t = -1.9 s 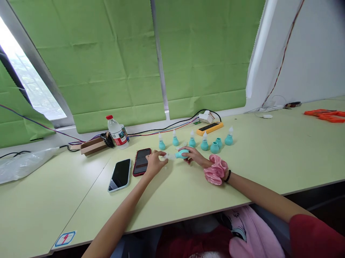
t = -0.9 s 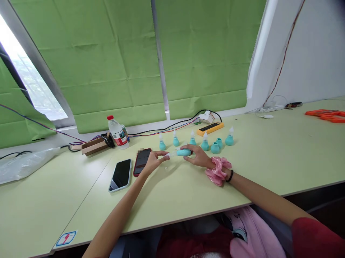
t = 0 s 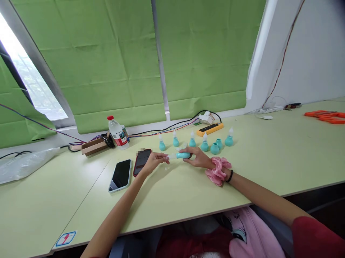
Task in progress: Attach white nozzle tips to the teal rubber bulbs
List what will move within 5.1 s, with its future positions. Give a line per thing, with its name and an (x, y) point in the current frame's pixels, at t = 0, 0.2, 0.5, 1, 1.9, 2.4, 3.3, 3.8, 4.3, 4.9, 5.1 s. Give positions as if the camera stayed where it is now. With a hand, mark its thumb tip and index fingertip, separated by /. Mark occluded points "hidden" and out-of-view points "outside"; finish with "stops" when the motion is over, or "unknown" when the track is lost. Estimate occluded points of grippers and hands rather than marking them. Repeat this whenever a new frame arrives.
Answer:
teal rubber bulb: (184, 156) (184, 155) (184, 155) (183, 158) (182, 169) (183, 166) (185, 154) stops
white nozzle tip: (169, 157) (169, 157) (168, 156) (169, 158) (170, 157) (173, 155) (178, 145) (181, 146) stops
left hand: (169, 157)/(171, 157) (169, 159)/(171, 158) (170, 158)/(171, 158) (169, 158)/(171, 161) (169, 154)/(170, 150) (174, 160)/(173, 152) (167, 160)/(171, 156) (166, 165)/(171, 166) (171, 164)/(176, 163) (173, 163)/(174, 158) (172, 162)/(172, 157)
right hand: (185, 160)/(179, 152) (184, 160)/(180, 152) (184, 158)/(180, 152) (184, 156)/(181, 159) (176, 160)/(174, 168) (177, 156)/(176, 166) (181, 153)/(180, 150) (182, 156)/(181, 150) (184, 154)/(184, 145) (179, 167)/(175, 164) (178, 167)/(176, 165)

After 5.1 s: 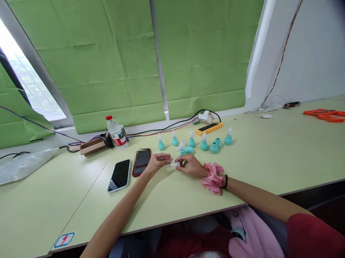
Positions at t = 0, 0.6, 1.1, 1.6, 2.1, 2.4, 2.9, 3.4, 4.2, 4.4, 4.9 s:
translucent nozzle base: (175, 164) (174, 171) (184, 193) (178, 176) (177, 168) stops
left hand: (171, 162)/(171, 157) (175, 167)/(176, 165) (169, 161)/(173, 161) (168, 172)/(170, 171) (172, 164)/(173, 164) (174, 166)/(174, 165) (174, 167)/(176, 165) (175, 168)/(177, 166) (175, 168)/(178, 162) (175, 168)/(178, 163) (176, 169)/(178, 165)
right hand: (177, 167)/(175, 165) (177, 163)/(177, 166) (179, 191)/(176, 177) (180, 180)/(178, 178) (179, 171)/(178, 167) (179, 171)/(178, 168) (181, 169)/(179, 167) stops

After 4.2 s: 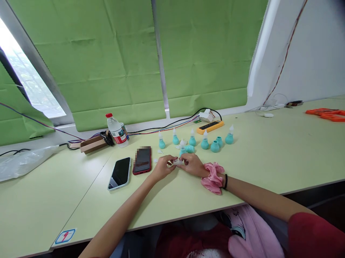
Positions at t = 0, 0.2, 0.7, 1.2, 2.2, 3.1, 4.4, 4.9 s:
left hand: (176, 166)/(179, 160) (175, 166)/(179, 161) (176, 167)/(179, 163) (176, 164)/(178, 161) (175, 162)/(175, 159) (175, 159)/(178, 163) stops
right hand: (178, 165)/(181, 163) (179, 165)/(181, 164) (179, 166)/(181, 165) (179, 165)/(178, 165) (179, 165)/(177, 165) (179, 166)/(177, 163) (203, 145)/(202, 143) (204, 151)/(202, 150)

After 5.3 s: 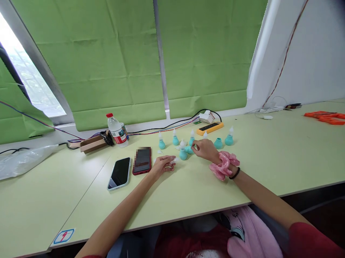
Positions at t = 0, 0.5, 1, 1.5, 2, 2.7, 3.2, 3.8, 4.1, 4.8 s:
teal rubber bulb: (193, 145) (180, 163) (186, 162) (188, 157) (184, 163) (185, 164) (186, 165) (188, 167) (187, 165) (187, 163)
white nozzle tip: (160, 152) (160, 152) (160, 152) (160, 152) (160, 152) (160, 152) (160, 152) (160, 152) (162, 153) (167, 154)
left hand: (173, 158)/(176, 158) (173, 158)/(175, 157) (172, 157)/(175, 157) (172, 157)/(174, 157) (174, 159)/(175, 161) (178, 165)/(180, 162) (181, 169)/(183, 165) (179, 165)/(181, 159) (160, 159)/(163, 155) (169, 156)/(170, 155)
right hand: (193, 148)/(194, 149) (179, 174)/(183, 171) (182, 168)/(186, 160) (189, 162)/(185, 156) (185, 166)/(181, 158) (184, 167)/(183, 167) unknown

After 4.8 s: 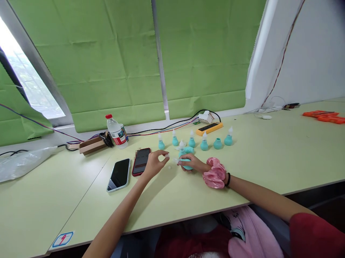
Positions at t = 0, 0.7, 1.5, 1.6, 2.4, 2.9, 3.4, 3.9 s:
teal rubber bulb: (182, 153) (182, 153) (182, 153) (182, 153) (182, 153) (182, 153) (183, 153) (190, 156)
teal rubber bulb: (187, 164) (186, 164) (187, 165) (187, 165) (168, 153) (161, 157) stops
white nozzle tip: (182, 144) (182, 144) (182, 144) (182, 144) (182, 144) (182, 144) (181, 144) (194, 149)
translucent nozzle base: (177, 161) (175, 160) (176, 160) (176, 161) (161, 146) (159, 149) stops
white nozzle tip: (167, 155) (170, 157) (172, 158) (172, 159) (159, 143) (158, 146) stops
left hand: (168, 157)/(170, 155) (170, 157)/(170, 155) (171, 158)/(172, 157) (171, 158)/(172, 158) (162, 148)/(161, 143) (161, 151)/(159, 143) (171, 161)/(173, 157) (169, 167)/(175, 169)
right hand: (179, 162)/(181, 166) (177, 163)/(181, 166) (178, 162)/(181, 167) (178, 161)/(180, 167) (176, 167)/(176, 162) (186, 161)/(186, 162) (183, 157)/(186, 147) (188, 153)/(192, 153)

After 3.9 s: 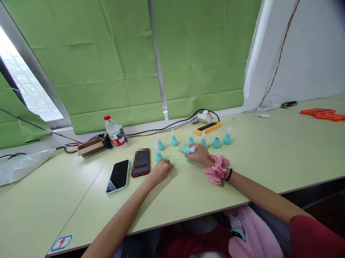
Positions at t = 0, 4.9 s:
teal rubber bulb: (189, 156) (200, 152)
white nozzle tip: (192, 149) (200, 141)
left hand: (168, 167)/(174, 169) (175, 165)/(176, 163)
right hand: (187, 153)/(191, 153) (174, 159)/(172, 161)

